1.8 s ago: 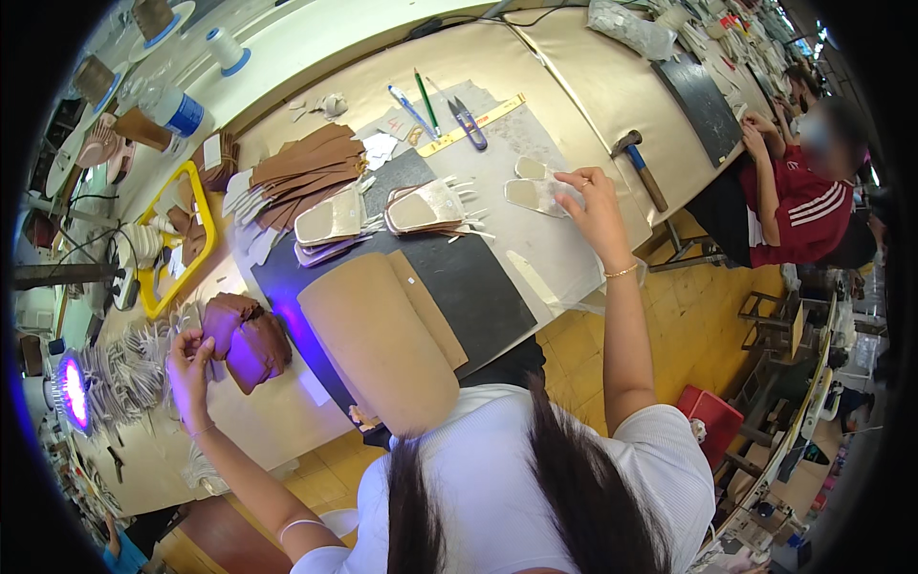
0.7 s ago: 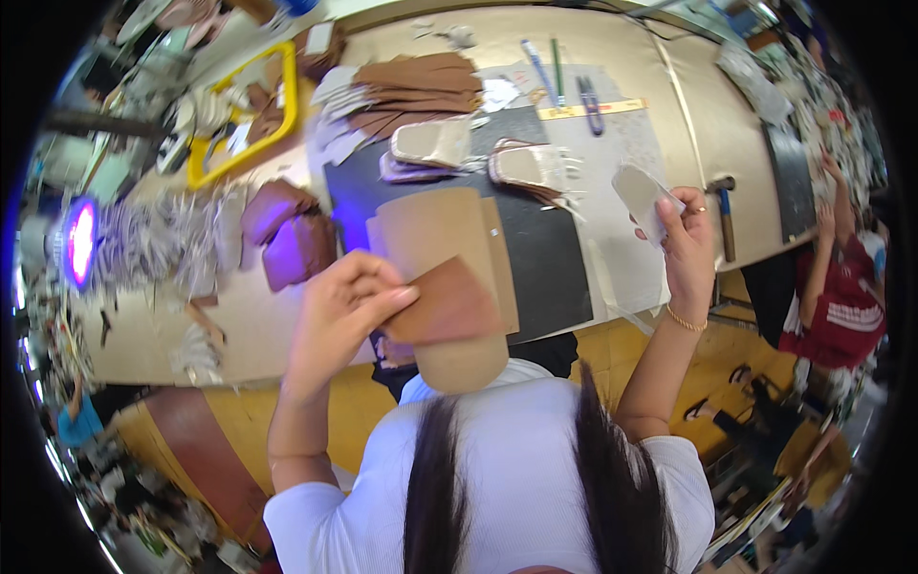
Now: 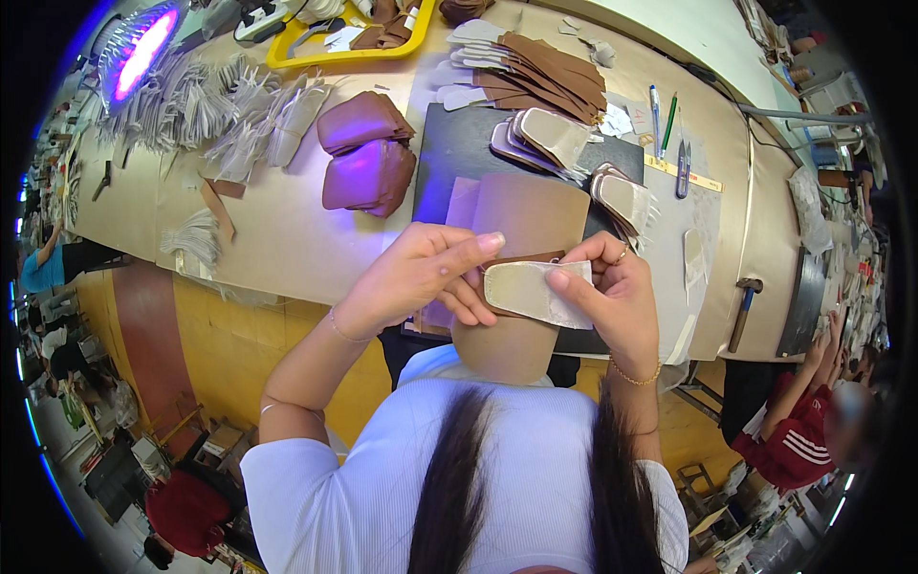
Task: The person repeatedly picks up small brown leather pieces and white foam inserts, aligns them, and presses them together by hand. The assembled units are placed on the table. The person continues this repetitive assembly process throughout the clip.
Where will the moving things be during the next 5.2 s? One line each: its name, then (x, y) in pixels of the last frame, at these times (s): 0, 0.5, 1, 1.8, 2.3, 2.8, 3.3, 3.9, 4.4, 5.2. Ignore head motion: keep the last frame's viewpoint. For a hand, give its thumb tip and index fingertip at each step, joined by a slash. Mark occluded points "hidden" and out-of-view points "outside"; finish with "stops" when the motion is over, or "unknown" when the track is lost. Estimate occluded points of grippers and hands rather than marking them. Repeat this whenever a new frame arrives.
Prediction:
white foam insert: (536, 291) (535, 290) (530, 286) (512, 300) (496, 276) (500, 289) (519, 265) (512, 275) (506, 284) (494, 283)
brown leather piece: (514, 263) (524, 260) (522, 262) (500, 315) (483, 246) (489, 254) hidden hidden (485, 310) (477, 310)
left hand: (492, 235)/(490, 276) (500, 277)/(489, 274) (492, 276)/(479, 277) (470, 283)/(462, 274) (465, 266)/(450, 258) (464, 277)/(456, 271) (462, 256)/(453, 260) (462, 262)/(460, 265) (452, 269)/(445, 264) (457, 269)/(450, 266)
right hand: (554, 275)/(562, 262) (550, 276)/(561, 258) (552, 281)/(577, 235) (544, 290)/(552, 274) (595, 274)/(608, 267) (599, 309)/(611, 292) (456, 348)/(471, 299) (471, 355)/(469, 262) (543, 335)/(551, 240) unknown

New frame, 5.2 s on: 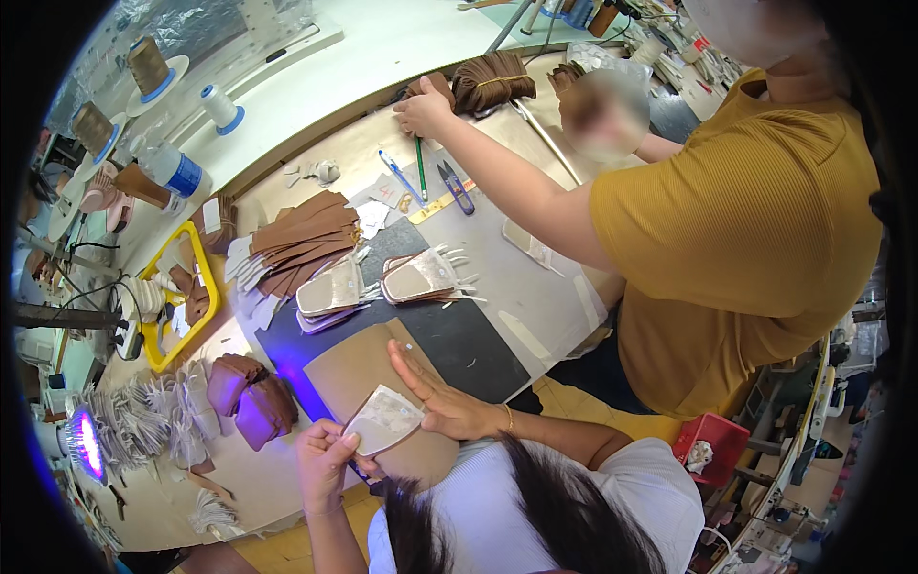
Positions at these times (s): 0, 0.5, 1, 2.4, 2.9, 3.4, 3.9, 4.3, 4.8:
white foam insert: (383, 420) (381, 421) (382, 416) (436, 309) (453, 268) (428, 316) (409, 410) (411, 394) (420, 400)
brown leather piece: (392, 443) (390, 444) (368, 399) hidden hidden hidden hidden (407, 386) (410, 390)
left hand: (350, 434)/(345, 434) (349, 435)/(343, 436) (353, 432)/(350, 435) (375, 400)/(377, 401) unknown

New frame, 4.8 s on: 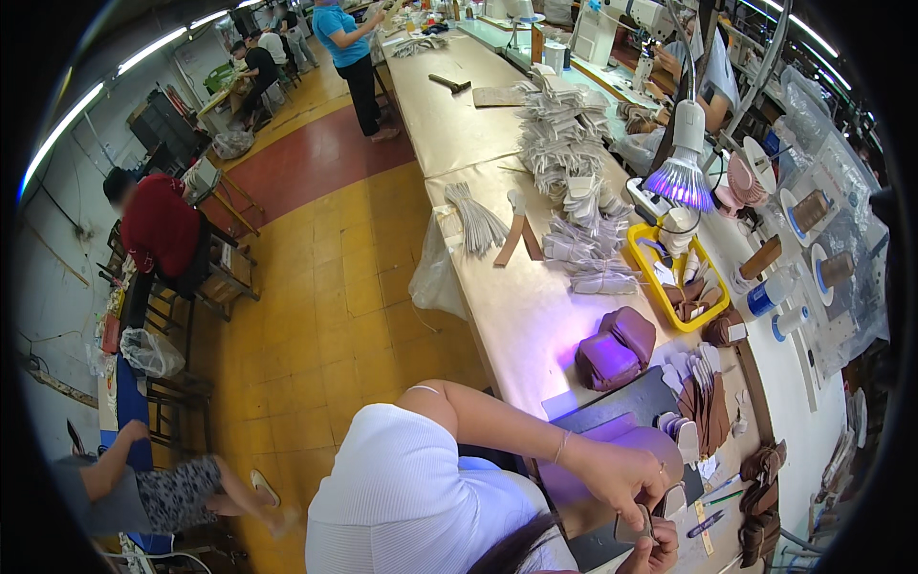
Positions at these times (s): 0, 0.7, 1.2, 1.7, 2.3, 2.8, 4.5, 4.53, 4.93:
white foam insert: (635, 524) (641, 525) (639, 517) (628, 499) (653, 536) (671, 505) stops
left hand: (629, 531)/(634, 515) (642, 525)/(648, 514) (640, 518)/(642, 512) (633, 499)/(635, 480) (656, 449)/(655, 447) (649, 432)/(649, 433) (613, 315)/(621, 316) (612, 313)/(620, 314) (606, 297)/(612, 294)
right hand: (640, 538)/(647, 528) (642, 542)/(650, 534) (634, 540)/(640, 537) (625, 534)/(632, 524) (661, 550)/(660, 542) (676, 518)/(690, 517) (636, 573)/outside (635, 573)/outside (649, 573)/(653, 573)

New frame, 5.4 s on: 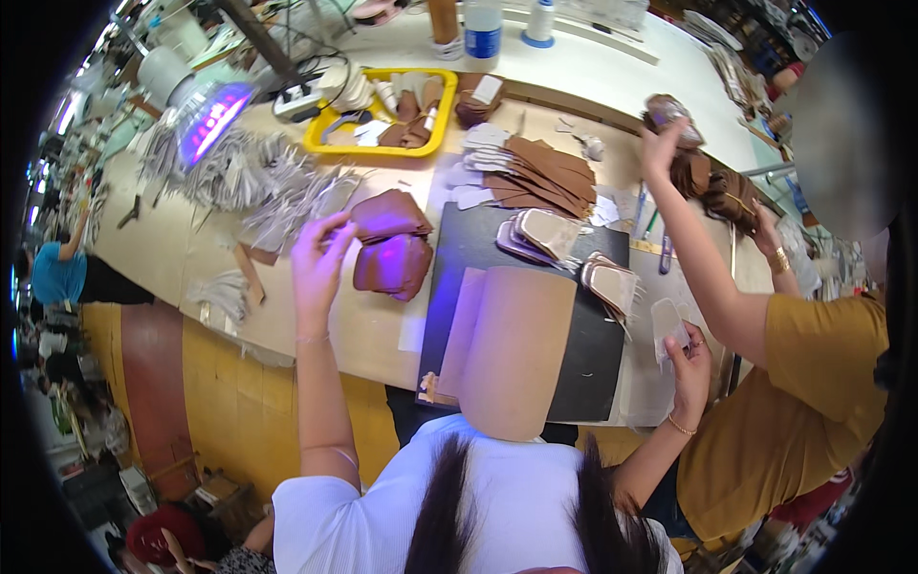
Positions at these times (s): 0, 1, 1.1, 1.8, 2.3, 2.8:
white foam insert: (668, 327) (640, 331) (636, 332) (616, 316) (608, 315) (620, 300)
left hand: (350, 228)/(345, 214) (359, 220)/(359, 200) (357, 222)/(358, 201) (356, 219)/(351, 208) (360, 220)/(350, 218) (400, 234)/(397, 221)
right hand: (667, 339)/(674, 322) (638, 342)/(640, 327) (635, 343)/(634, 326) (615, 327)/(611, 305) (607, 325)/(601, 304) (621, 317)/(622, 296)

